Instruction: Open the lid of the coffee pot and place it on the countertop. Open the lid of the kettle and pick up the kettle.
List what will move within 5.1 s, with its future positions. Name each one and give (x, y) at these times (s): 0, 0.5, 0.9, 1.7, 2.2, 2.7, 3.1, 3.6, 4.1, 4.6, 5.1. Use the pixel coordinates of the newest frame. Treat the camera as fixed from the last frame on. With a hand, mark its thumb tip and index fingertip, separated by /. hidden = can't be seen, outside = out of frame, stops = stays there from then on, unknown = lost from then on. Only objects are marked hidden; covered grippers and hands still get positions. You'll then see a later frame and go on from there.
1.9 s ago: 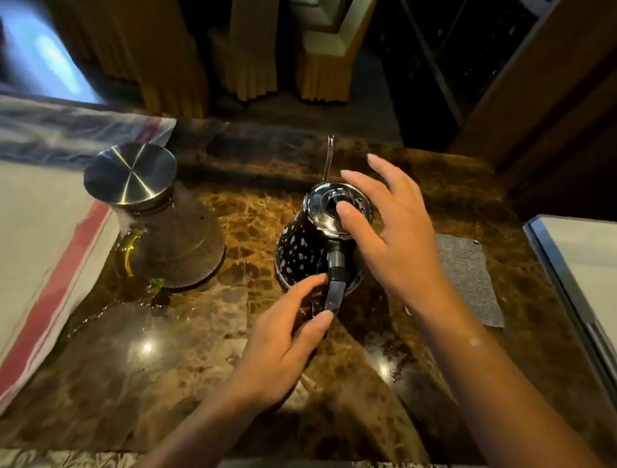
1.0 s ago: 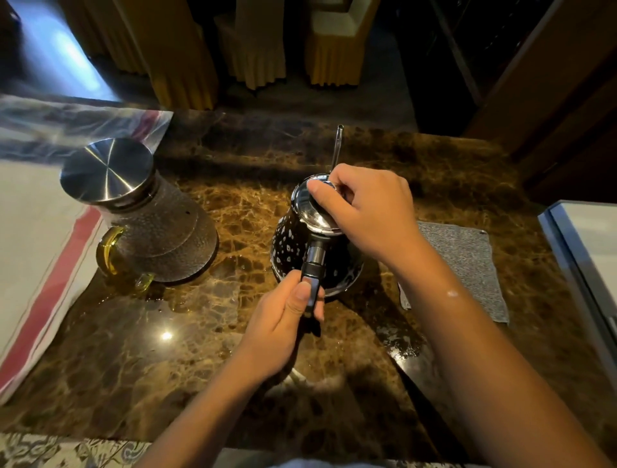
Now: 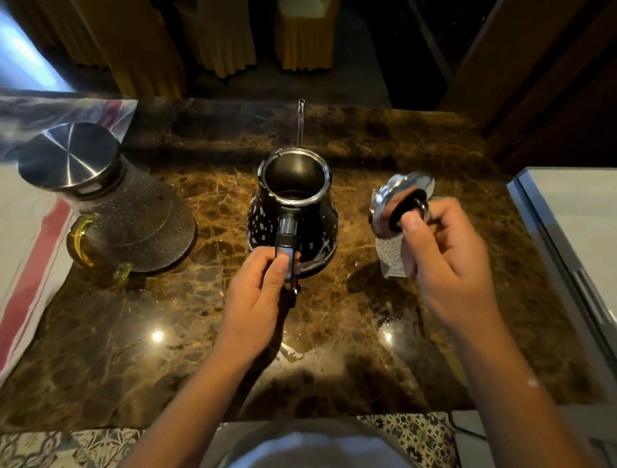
small chrome coffee pot lid with black knob: (400, 205) (370, 310) (357, 332) stops
flat round steel kettle lid: (68, 155) (68, 155) (68, 155) (68, 155) (68, 155) (63, 159) (72, 155) (75, 130) (78, 181) (209, 341) (239, 369)
textured glass kettle with yellow handle: (130, 219) (130, 219) (130, 219) (130, 219) (130, 219) (131, 227) (120, 224) (115, 212) (116, 206) (121, 211) (121, 210)
left hand: (283, 253)/(300, 262) (282, 256)/(300, 261) (280, 259)/(299, 262) (231, 261)/(228, 245) (74, 239)/(32, 205) (88, 243)/(77, 229) (87, 238)/(75, 223) (99, 240)/(86, 224) (98, 240)/(85, 222) (90, 244)/(83, 224) (89, 244)/(83, 225)
right hand: (410, 216)/(406, 234) (383, 307)/(376, 313) (366, 328)/(369, 342) (386, 270)/(377, 273) (149, 158)/(138, 86) (22, 184)/(23, 128) (39, 186)/(40, 131) (38, 136)/(36, 104) outside/(59, 120) (175, 373)/(167, 310) (210, 400)/(206, 350)

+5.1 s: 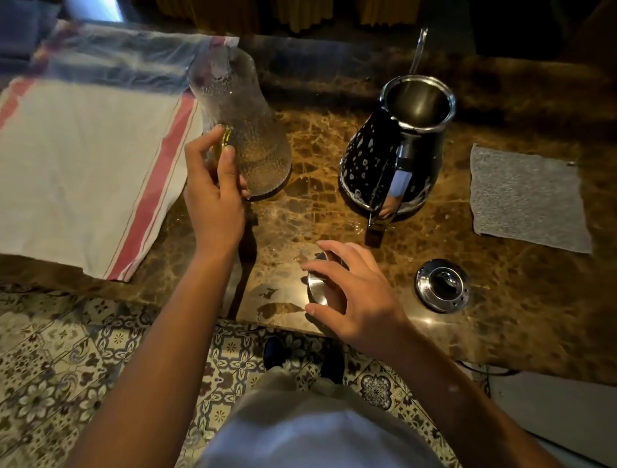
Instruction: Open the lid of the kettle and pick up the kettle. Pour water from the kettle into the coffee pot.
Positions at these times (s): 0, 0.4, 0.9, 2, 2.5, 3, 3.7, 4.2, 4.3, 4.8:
textured glass kettle with yellow handle: (243, 128) (241, 124) (239, 124) (242, 130) (247, 130) (257, 117) (272, 119) (277, 129) (278, 127) (274, 119)
black gooseneck coffee pot: (395, 158) (395, 158) (395, 158) (373, 165) (369, 158) stops
left hand: (224, 149)/(218, 133) (226, 152)/(219, 133) (227, 153)/(220, 132) (216, 139)/(231, 176) (211, 132)/(214, 168) (213, 78)/(195, 133) (250, 38)/(221, 101) (271, 54)/(236, 105) (276, 50)/(236, 102) (284, 28)/(243, 75)
right hand: (306, 308)/(304, 265) (301, 297)/(303, 263) (417, 183)/(419, 185) (395, 160)/(373, 209) (402, 149)/(386, 203) (402, 143)/(385, 194) stops

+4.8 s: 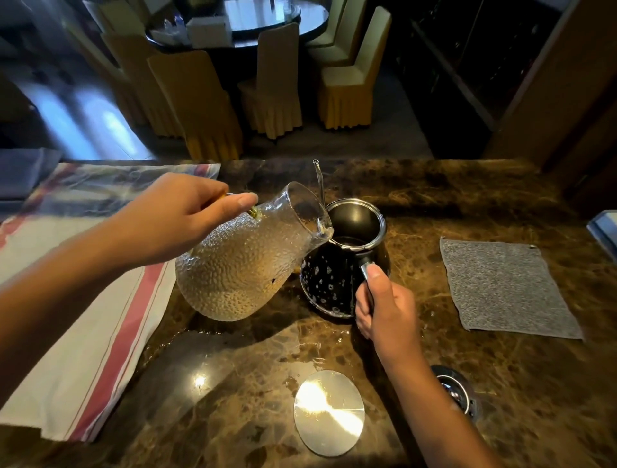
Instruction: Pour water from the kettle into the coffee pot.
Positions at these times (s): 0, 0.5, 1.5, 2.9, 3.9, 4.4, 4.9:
textured glass kettle with yellow handle: (249, 257) (243, 254) (243, 241) (244, 237) (242, 228) (241, 226) (244, 220)
black gooseneck coffee pot: (343, 265) (343, 265) (351, 266) (356, 268) stops
left hand: (250, 196)/(217, 229) (264, 187)/(223, 214) (296, 182)/(241, 193) (307, 191)/(240, 177) (319, 180)/(242, 170) (317, 176)/(246, 165) (326, 169)/(253, 161)

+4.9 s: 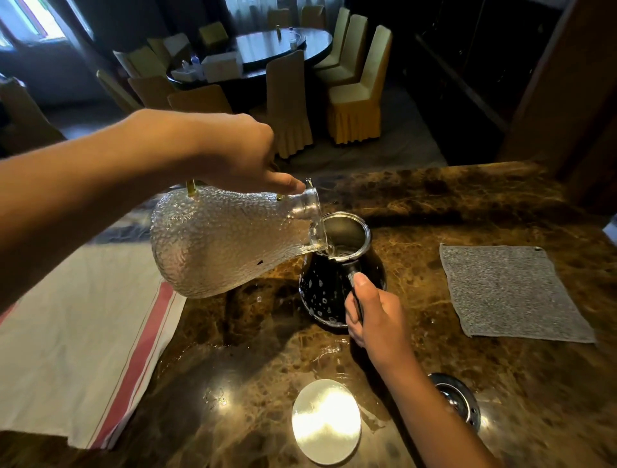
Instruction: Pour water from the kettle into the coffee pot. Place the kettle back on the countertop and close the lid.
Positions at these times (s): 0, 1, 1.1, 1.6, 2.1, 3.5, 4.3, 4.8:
flat round steel kettle lid: (326, 422) (326, 422) (326, 422) (326, 422) (326, 422) (326, 422) (326, 422) (315, 409)
textured glass kettle with yellow handle: (232, 238) (239, 252) (237, 254) (223, 238) (201, 265) (205, 285) (198, 283) (178, 284)
black gooseneck coffee pot: (340, 276) (342, 277) (341, 277) (337, 277) (334, 277) (333, 276) (317, 276) (317, 276)
left hand: (304, 187)/(238, 185) (280, 197)/(230, 211) (270, 198)/(228, 215) (191, 179)/(159, 217) (157, 233)/(146, 273) (153, 289)/(177, 322) (151, 289)/(189, 301) (148, 297)/(171, 331)
right hand: (357, 277)/(354, 325) (356, 277)/(358, 325) (355, 277)/(356, 324) (356, 276)/(353, 320) (355, 275)/(353, 323) (356, 275)/(352, 321) (293, 419)/(308, 359) (273, 427)/(297, 379)

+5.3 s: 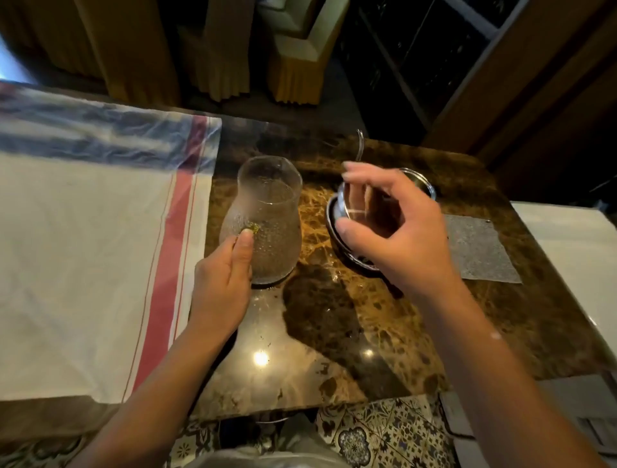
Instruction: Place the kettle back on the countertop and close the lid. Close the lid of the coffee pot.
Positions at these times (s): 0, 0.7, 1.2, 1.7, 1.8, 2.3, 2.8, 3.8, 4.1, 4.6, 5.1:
small chrome coffee pot lid with black knob: (453, 322) (453, 322) (453, 322) (453, 322) (453, 322) (453, 322) (453, 322) (442, 329) (438, 328) (446, 306) (453, 207)
flat round steel kettle lid: (368, 207) (264, 169) (249, 188) (250, 182) (249, 182) (249, 177) (268, 177) stops
textured glass kettle with yellow handle: (264, 226) (257, 239) (256, 246) (258, 241) (255, 241) (255, 239) (268, 235) stops
black gooseneck coffee pot: (371, 232) (371, 232) (371, 232) (371, 232) (371, 232) (371, 232) (371, 232) (397, 221) (394, 222) (398, 233) (395, 236)
left hand: (243, 233)/(253, 269) (242, 241)/(250, 281) (241, 242)/(250, 279) (242, 237)/(253, 268) (240, 237)/(252, 265) (239, 243)/(254, 271) (254, 241)/(240, 237) (450, 255)/(441, 245) (441, 253)/(441, 256) (439, 246)/(428, 268) (441, 248)/(409, 273)
right hand: (339, 222)/(348, 177) (239, 184)/(243, 143) (222, 211)/(217, 182) (229, 184)/(220, 164) (224, 179)/(221, 160) (235, 177)/(231, 159) (388, 206)/(370, 194) (461, 325)/(464, 320) (454, 327)/(467, 324) (471, 292)/(482, 306) (496, 189)/(489, 209)

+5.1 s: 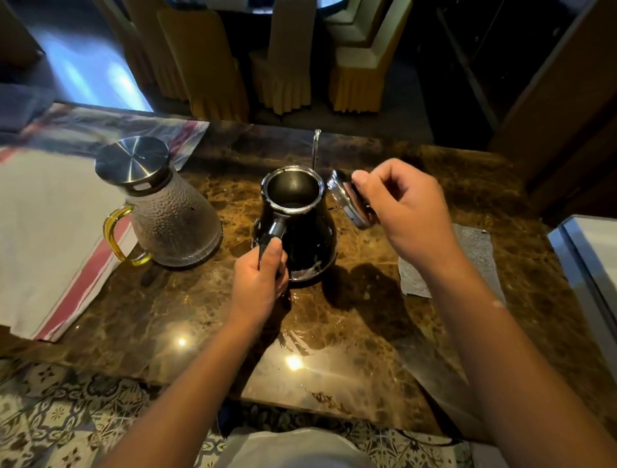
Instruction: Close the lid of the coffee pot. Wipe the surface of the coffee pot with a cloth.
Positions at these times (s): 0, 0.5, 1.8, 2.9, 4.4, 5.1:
small chrome coffee pot lid with black knob: (350, 199) (292, 179) (282, 190) (288, 185) stops
small gray square cloth: (461, 262) (461, 262) (461, 262) (461, 262) (438, 283) (390, 194)
left hand: (279, 236)/(282, 268) (281, 235)/(282, 269) (281, 236)/(282, 268) (290, 239)/(288, 253) (289, 239)/(285, 267) (293, 247)/(291, 266)
right hand: (359, 173)/(364, 198) (299, 158)/(310, 175) (277, 165)/(288, 164) (297, 183)/(297, 165) (405, 259)/(404, 246) (404, 187)/(396, 183)

